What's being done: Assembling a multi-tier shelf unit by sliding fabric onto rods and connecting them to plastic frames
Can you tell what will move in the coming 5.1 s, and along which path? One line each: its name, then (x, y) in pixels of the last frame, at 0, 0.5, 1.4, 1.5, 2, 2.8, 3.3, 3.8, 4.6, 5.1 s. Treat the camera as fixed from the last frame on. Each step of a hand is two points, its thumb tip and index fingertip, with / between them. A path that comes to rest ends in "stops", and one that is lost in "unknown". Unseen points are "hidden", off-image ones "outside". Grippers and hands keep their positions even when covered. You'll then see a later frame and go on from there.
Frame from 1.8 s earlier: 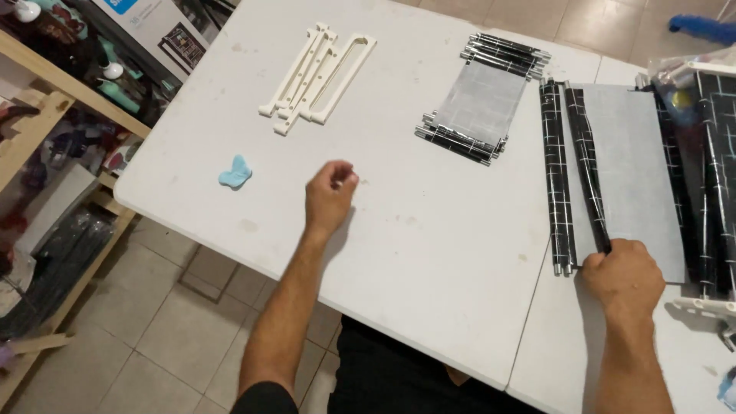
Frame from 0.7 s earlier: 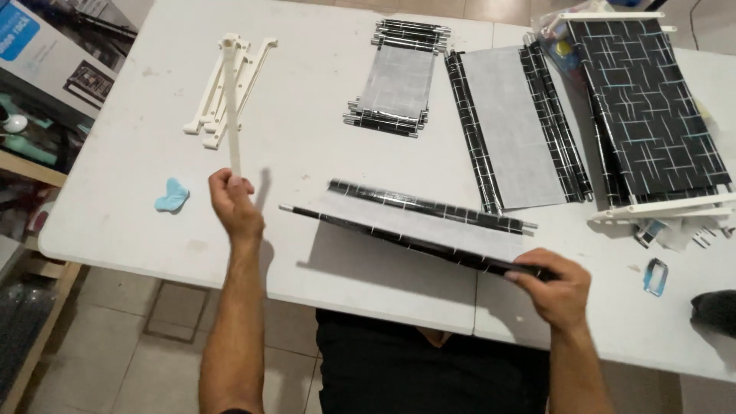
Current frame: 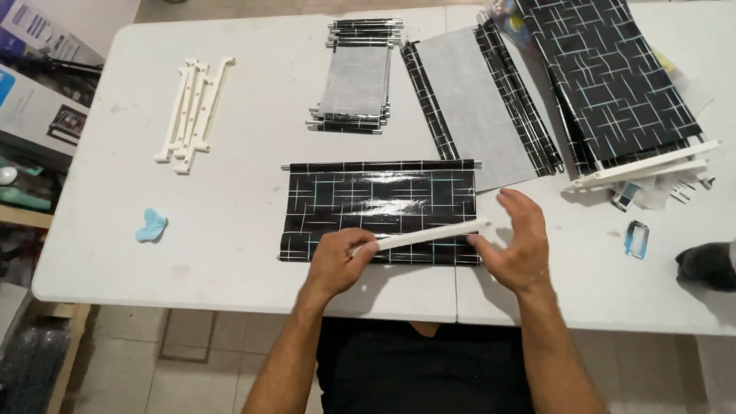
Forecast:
white plastic side bracket: (423, 236) (510, 204) (510, 214) (510, 217) (515, 219) (499, 203) (500, 217) (500, 219) (493, 216) (489, 219)
left hand: (378, 245)/(378, 245) (443, 167)/(441, 154) (450, 170)/(447, 165) (450, 170)/(447, 165) (451, 169)/(447, 164) (443, 163)/(444, 158) (445, 164)/(445, 161) (446, 166)/(446, 169) (442, 171)/(448, 176) (440, 171)/(447, 178)
right hand: (467, 234)/(496, 197) (530, 232)/(513, 232) (525, 229)/(514, 219) (524, 232)/(512, 223) (520, 222)/(512, 212) (491, 197)/(489, 158) (494, 190)/(492, 157) (496, 184)/(493, 156) (490, 190)/(496, 158) (485, 189)/(491, 158)

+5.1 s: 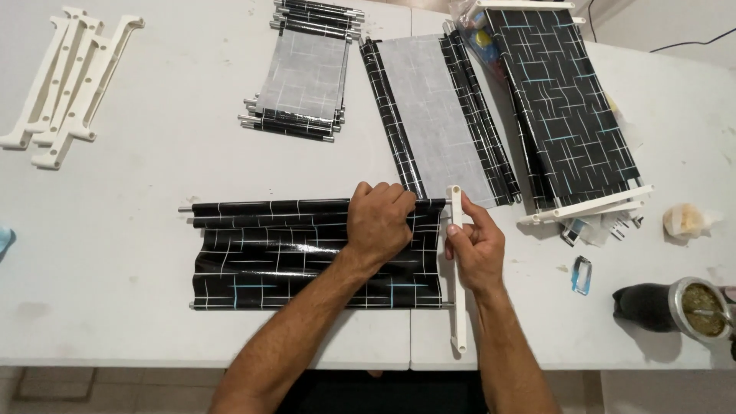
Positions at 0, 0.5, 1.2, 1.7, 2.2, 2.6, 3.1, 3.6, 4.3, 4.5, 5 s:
black patterned fabric panel with rods: (317, 254) (324, 249) (340, 243) (335, 241) (336, 251) (326, 266) (321, 260) (317, 264) (363, 222) (428, 212) (474, 196)
white plastic side bracket: (459, 268) (455, 247) (461, 244) (456, 239) (457, 247) (454, 268) (451, 264) (450, 266) (388, 298) (387, 294) (341, 317)
left hand: (403, 203)/(409, 210) (425, 217)/(429, 212) (449, 306)/(438, 299) (453, 301)/(442, 299) (452, 309)/(438, 314) (445, 330)/(434, 333) (443, 328)/(431, 327) (379, 367)/(379, 339) (316, 258)/(312, 253) (331, 258)/(325, 250) (286, 257)/(298, 236)
right hand: (451, 227)/(458, 192) (469, 222)/(496, 186) (450, 310)/(469, 286) (458, 317)/(466, 288) (457, 331)/(467, 304) (448, 352)/(462, 324) (442, 347)/(454, 320) (439, 341)/(446, 309) (485, 335)/(476, 285) (451, 299)/(455, 296) (421, 323)/(428, 323)

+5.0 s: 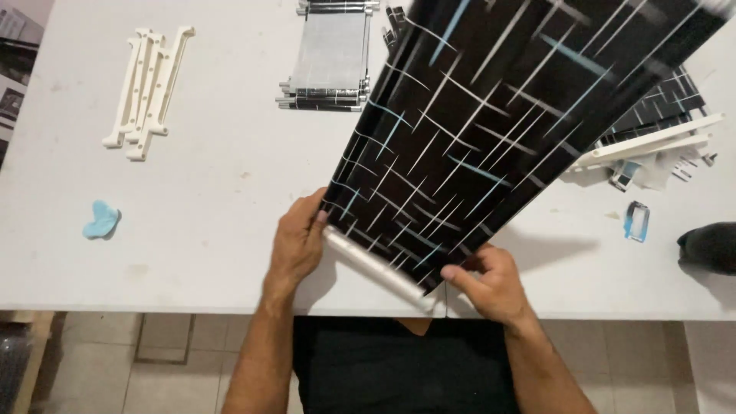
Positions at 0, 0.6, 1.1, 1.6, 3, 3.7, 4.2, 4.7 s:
black patterned fabric panel with rods: (489, 132) (358, 217) (358, 217) (358, 217) (370, 221) (384, 214) stops
white plastic side bracket: (377, 267) (245, 216) stops
white plastic side bracket: (171, 84) (171, 84) (171, 84) (181, 90) (521, 209) (518, 219) (523, 216) (518, 220)
left hand: (323, 212)/(333, 194) (279, 139)/(279, 148) (265, 116)/(256, 103) (198, 140)/(182, 137) (448, 167)/(448, 153) (471, 150)/(464, 149) stops
right hand: (453, 268)/(460, 269) (495, 262)/(501, 257) (488, 269)/(495, 268) unknown

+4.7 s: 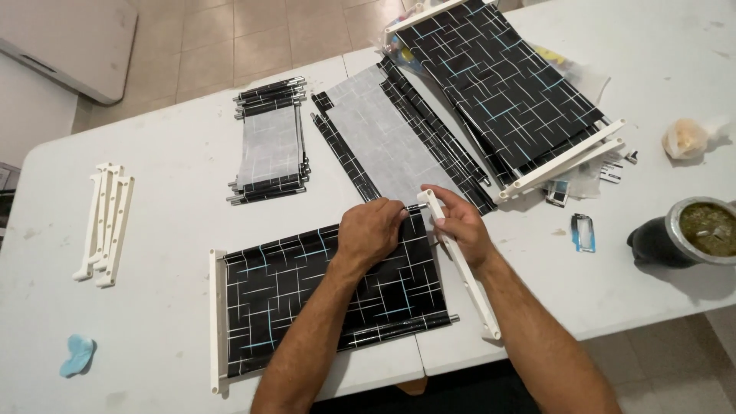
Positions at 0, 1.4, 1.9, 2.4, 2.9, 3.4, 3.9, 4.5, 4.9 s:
black patterned fabric panel with rods: (333, 290) (330, 290) (329, 284) (326, 271) (316, 275) (315, 291) (307, 301) (290, 283) (296, 281)
white plastic side bracket: (215, 321) (215, 321) (215, 321) (215, 321) (215, 321) (192, 352) (181, 351) (161, 326) (168, 326)
white plastic side bracket: (462, 265) (450, 269) (432, 261) (429, 256) (420, 253) (411, 253) (416, 274) (387, 275) (386, 265)
left hand: (405, 210)/(400, 211) (396, 211)/(399, 223) (400, 218)/(402, 216) (434, 303)/(436, 299) (433, 307)/(432, 298) (444, 315)/(431, 309) (435, 333)/(428, 330) (397, 320)/(399, 323) (393, 320)/(400, 324)
right hand: (437, 225)/(421, 186) (425, 218)/(421, 187) (408, 225)/(415, 186) (432, 270)/(448, 239) (447, 317)/(456, 277) (440, 317)/(460, 313) (433, 340)/(447, 322) (414, 342)/(414, 312) (419, 340)/(417, 310)

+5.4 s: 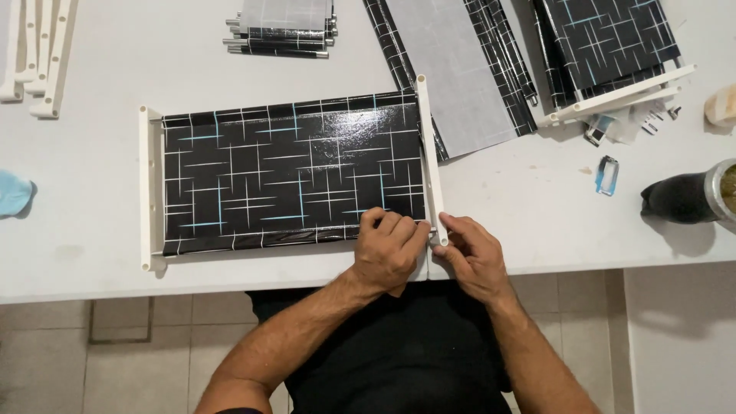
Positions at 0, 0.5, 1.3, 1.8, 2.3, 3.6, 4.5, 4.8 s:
black patterned fabric panel with rods: (293, 174) (288, 180) (291, 183) (291, 186) (289, 185) (417, 176) (420, 180) (424, 236)
white plastic side bracket: (145, 187) (141, 201) (148, 206) (152, 209) (151, 207) (232, 188) (154, 188) (195, 259)
white plastic side bracket: (432, 159) (426, 161) (422, 158) (420, 162) (419, 164) (575, 171) (635, 196) (662, 236)
left hand: (420, 226)/(424, 230) (424, 224)/(424, 226) (423, 222)/(425, 224) (425, 228)/(426, 227) (425, 224)/(421, 226) (210, 225)/(255, 179) outside/(132, 68) (101, 247)/(178, 174)
right hand: (437, 245)/(443, 214) (437, 241)/(444, 212) (436, 235)/(445, 213) (432, 236)/(439, 217) (426, 240)/(438, 214) (564, 206)/(552, 189) (704, 200)/(655, 87) outside/(735, 137)

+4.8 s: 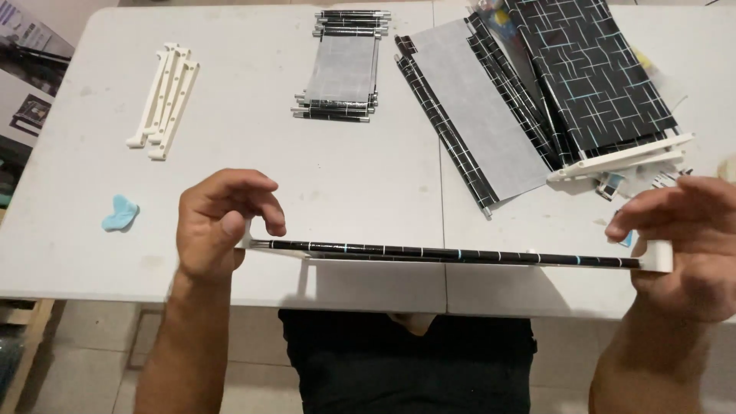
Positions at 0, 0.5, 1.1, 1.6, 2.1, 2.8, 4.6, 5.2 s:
black patterned fabric panel with rods: (443, 254) (444, 253) (447, 269) (463, 270) (443, 211) (586, 77) hidden hidden
white plastic side bracket: (270, 246) (269, 241) (257, 246) (256, 252) (299, 198) outside hidden hidden
white plastic side bracket: (644, 256) (641, 254) (646, 272) (682, 272) (595, 217) (623, 162) hidden hidden
white plastic side bracket: (175, 109) (175, 109) (175, 109) (175, 109) (175, 109) (175, 109) (191, 110) (194, 104)
left hand: (229, 216)/(271, 184) (230, 205)/(301, 186) (242, 213)/(283, 181) (297, 223)/(342, 224) (285, 200)/(315, 205) (304, 206)/(323, 201) (196, 143)/(181, 137) (197, 136)/(188, 144)
right hand: (708, 266)/(694, 177) (631, 262)/(622, 183) (686, 239)/(598, 205) (627, 231)/(550, 213) (565, 244)/(564, 235) (603, 178)/(637, 175) unknown

